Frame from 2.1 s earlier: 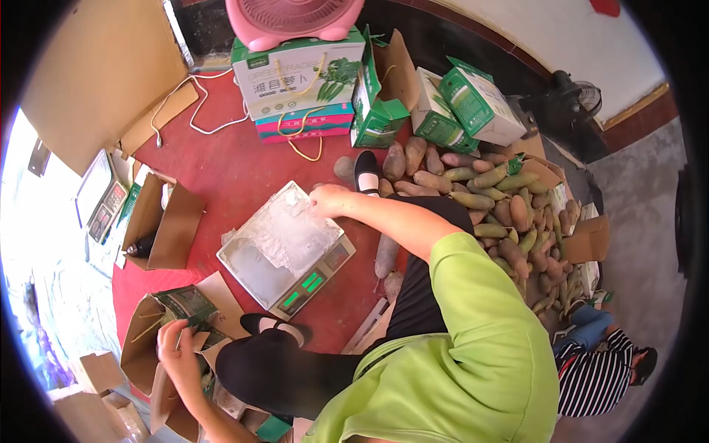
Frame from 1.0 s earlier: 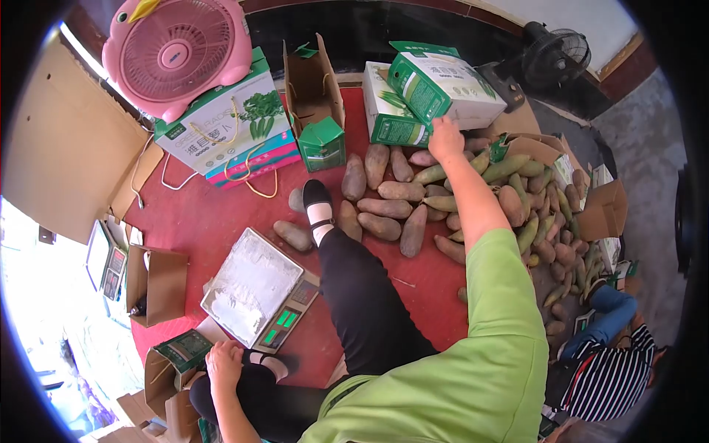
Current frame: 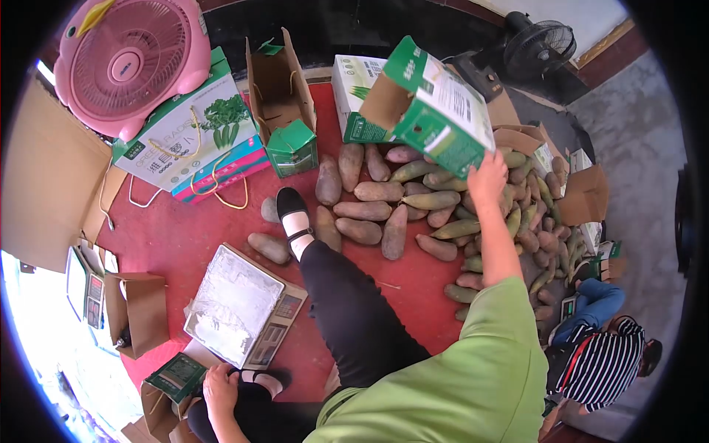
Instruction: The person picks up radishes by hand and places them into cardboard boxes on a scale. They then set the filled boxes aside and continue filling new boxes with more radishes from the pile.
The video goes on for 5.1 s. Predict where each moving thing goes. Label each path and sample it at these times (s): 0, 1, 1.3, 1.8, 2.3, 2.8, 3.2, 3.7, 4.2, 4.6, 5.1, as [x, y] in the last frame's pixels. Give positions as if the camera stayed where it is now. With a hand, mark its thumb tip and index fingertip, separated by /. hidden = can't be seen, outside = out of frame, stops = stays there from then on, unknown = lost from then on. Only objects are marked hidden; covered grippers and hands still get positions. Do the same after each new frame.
green and white cardboard radish box: [432, 111] [434, 112] [453, 108] [418, 93] [173, 339] [187, 342] [195, 353] [202, 348] [204, 342] [206, 334] [207, 306]
left hand: [236, 376]/[230, 369] [237, 380]/[229, 371] [237, 386]/[230, 377] [231, 398]/[221, 387] [176, 415]/[144, 433] [196, 420]/[193, 419] [202, 411]/[190, 404] [204, 405]/[199, 402] [203, 401]/[198, 399] [202, 401]/[198, 397] [198, 400]/[194, 395]
right hand: [476, 167]/[489, 148] [402, 140]/[416, 132] [482, 160]/[484, 162] [528, 256]/[523, 252] [246, 369]/[241, 364] [233, 312]/[229, 311] [247, 325]/[236, 311] [387, 254]/[386, 251] [398, 275]/[398, 273] [385, 249]/[386, 245] [380, 180]/[388, 167]

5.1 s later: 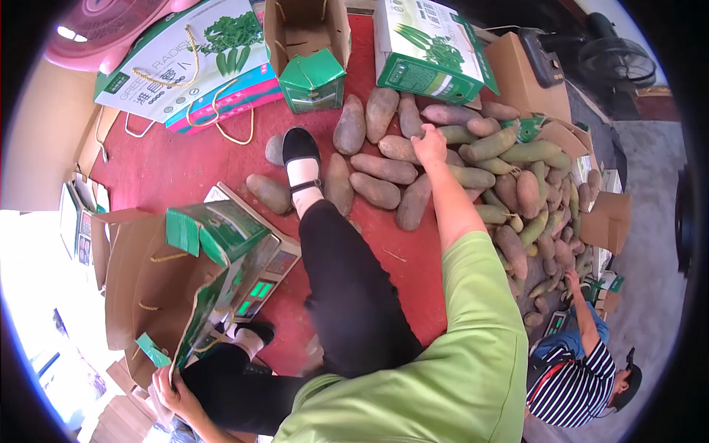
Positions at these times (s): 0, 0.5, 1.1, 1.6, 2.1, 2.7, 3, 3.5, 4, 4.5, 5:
green and white cardboard radish box: [183, 277] [190, 273] [192, 270] [190, 287] [189, 279] [192, 282] [190, 282] [188, 280] [188, 278] [188, 264] [186, 265]
thick brownish-pink radish: [381, 113] [381, 113] [381, 113] [381, 113] [381, 113] [381, 113] [381, 113] [381, 113] [381, 113] [381, 113] [380, 136]
small dusky radish: [410, 114] [408, 110] [460, 172] hidden hidden hidden hidden hidden hidden hidden hidden
reddish-brown radish: [384, 168] [384, 168] [427, 209] stops
long green radish with a thin root: hidden hidden hidden hidden [412, 71] [413, 85] [414, 94] [415, 108] [417, 227] [407, 239] [407, 239]
short green radish: hidden hidden hidden hidden [416, 83] hidden hidden hidden [433, 251] [432, 270] [432, 270]
left hand: [173, 373]/[169, 367] [175, 364]/[169, 359] [171, 359]/[164, 357] [162, 377]/[148, 372] [164, 364]/[155, 361] [164, 362]/[159, 357] [162, 362]/[156, 357] [168, 370]/[159, 366] [163, 371]/[154, 365] [170, 359]/[160, 355] [170, 359]/[157, 351]
right hand: [413, 139]/[425, 127] [403, 127]/[422, 112] [456, 209]/[460, 188] [431, 99]/[430, 96] [425, 83]/[435, 67] [405, 82]/[400, 67] [408, 86]/[401, 71] [422, 118]/[408, 106] [446, 267]/[434, 244] [404, 154]/[410, 144] [371, 122]/[390, 105]

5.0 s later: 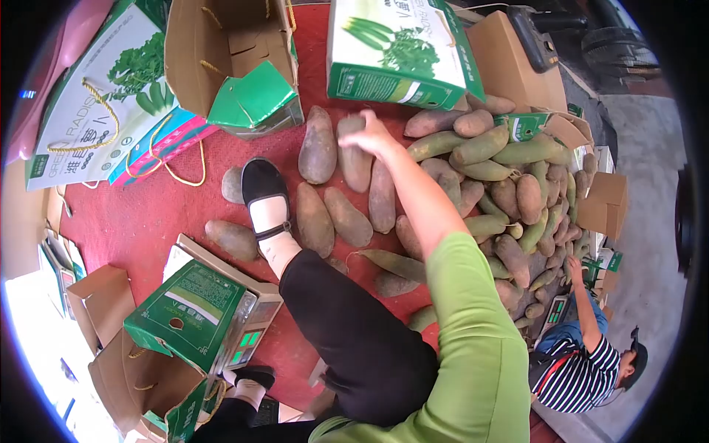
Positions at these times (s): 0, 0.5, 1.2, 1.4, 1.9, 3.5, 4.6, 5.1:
green and white cardboard radish box: [401, 51] [411, 46] [414, 59] stops
large purple radish: [432, 122] [432, 122] [432, 122] [432, 122] [432, 128] [462, 171] hidden [410, 130]
thick brownish-pink radish: [354, 153] [355, 168] stops
right hand: [342, 139]/[363, 113] [425, 95]/[430, 86] [434, 105]/[440, 99] [435, 107]/[440, 101] [434, 116]/[440, 111] [462, 185]/[472, 151] unknown

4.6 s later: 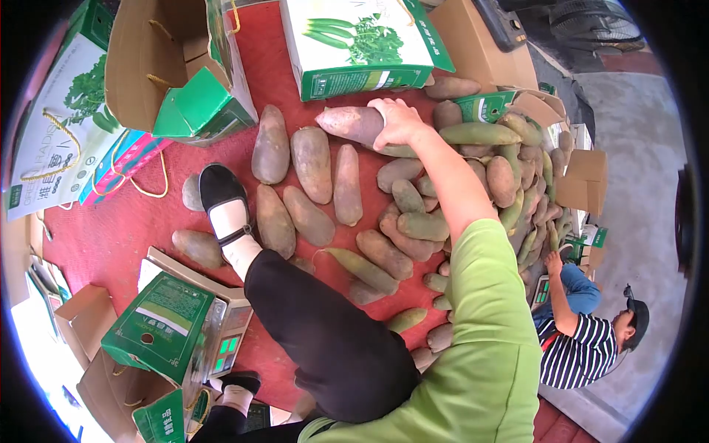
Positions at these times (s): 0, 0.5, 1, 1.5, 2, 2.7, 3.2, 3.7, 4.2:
small brown radish: hidden hidden [409, 83] [407, 82] [415, 97] [462, 186] [437, 292] [399, 299] [399, 299]

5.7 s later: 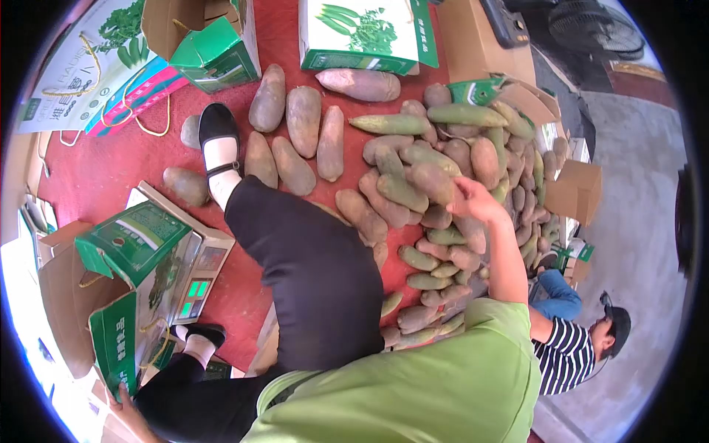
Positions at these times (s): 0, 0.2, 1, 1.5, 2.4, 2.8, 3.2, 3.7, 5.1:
green and white cardboard radish box: [122, 282] [119, 291] [111, 319] [106, 328] [115, 293] [113, 290] [115, 283] [125, 281] [121, 285]
green and white cardboard radish box: [366, 32] [366, 32] [366, 32] [366, 32] [366, 32] [364, 6] [373, 7] [378, 12] outside
tapered brown radish: [433, 183] [424, 246] [400, 269] [400, 269] hidden hidden hidden hidden hidden
plump green radish: [402, 193] [402, 193] [392, 186] [400, 197] hidden hidden [365, 206] stops
left hand: [119, 384]/[113, 377] [117, 381]/[111, 372] [125, 392]/[121, 391] [128, 397]/[124, 396] [128, 393]/[120, 388] [124, 391]/[117, 384] [121, 387]/[116, 383] [116, 388]/[107, 375] [122, 388]/[114, 382]
right hand: [449, 209]/[445, 185] [440, 259]/[436, 239] [384, 202]/[393, 179] [399, 224]/[402, 196] [308, 66]/[304, 50] [315, 48]/[307, 33] [338, 47]/[343, 28] [413, 51]/[423, 63] [401, 9]/[409, 6]

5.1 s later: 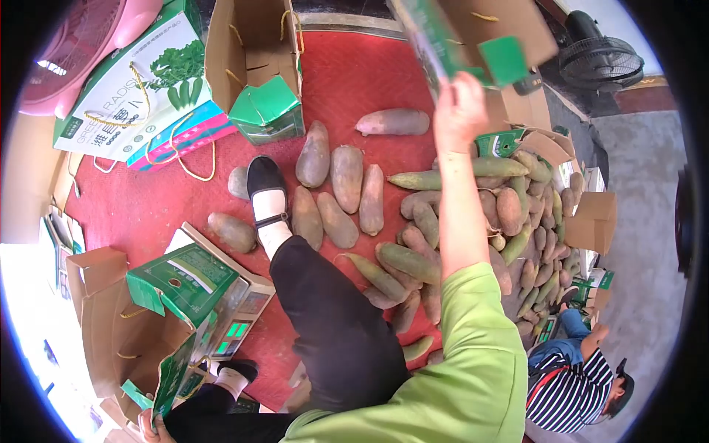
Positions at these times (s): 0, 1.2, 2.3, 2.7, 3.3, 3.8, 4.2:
green and white cardboard radish box: [471, 42] [400, 77] [385, 92] stops
large purple radish: [393, 123] hidden [389, 159] [398, 159] [398, 159] [398, 159] [396, 170]
pointed green radish: [417, 179] [417, 179] [417, 179] [417, 179] [442, 192] hidden hidden
right hand: [443, 83]/[450, 81] [409, 133]/[412, 115] [405, 176]/[397, 145] [425, 184]/[428, 148] [473, 195]/[462, 177] [436, 166]/[427, 147] [415, 184]/[410, 153]

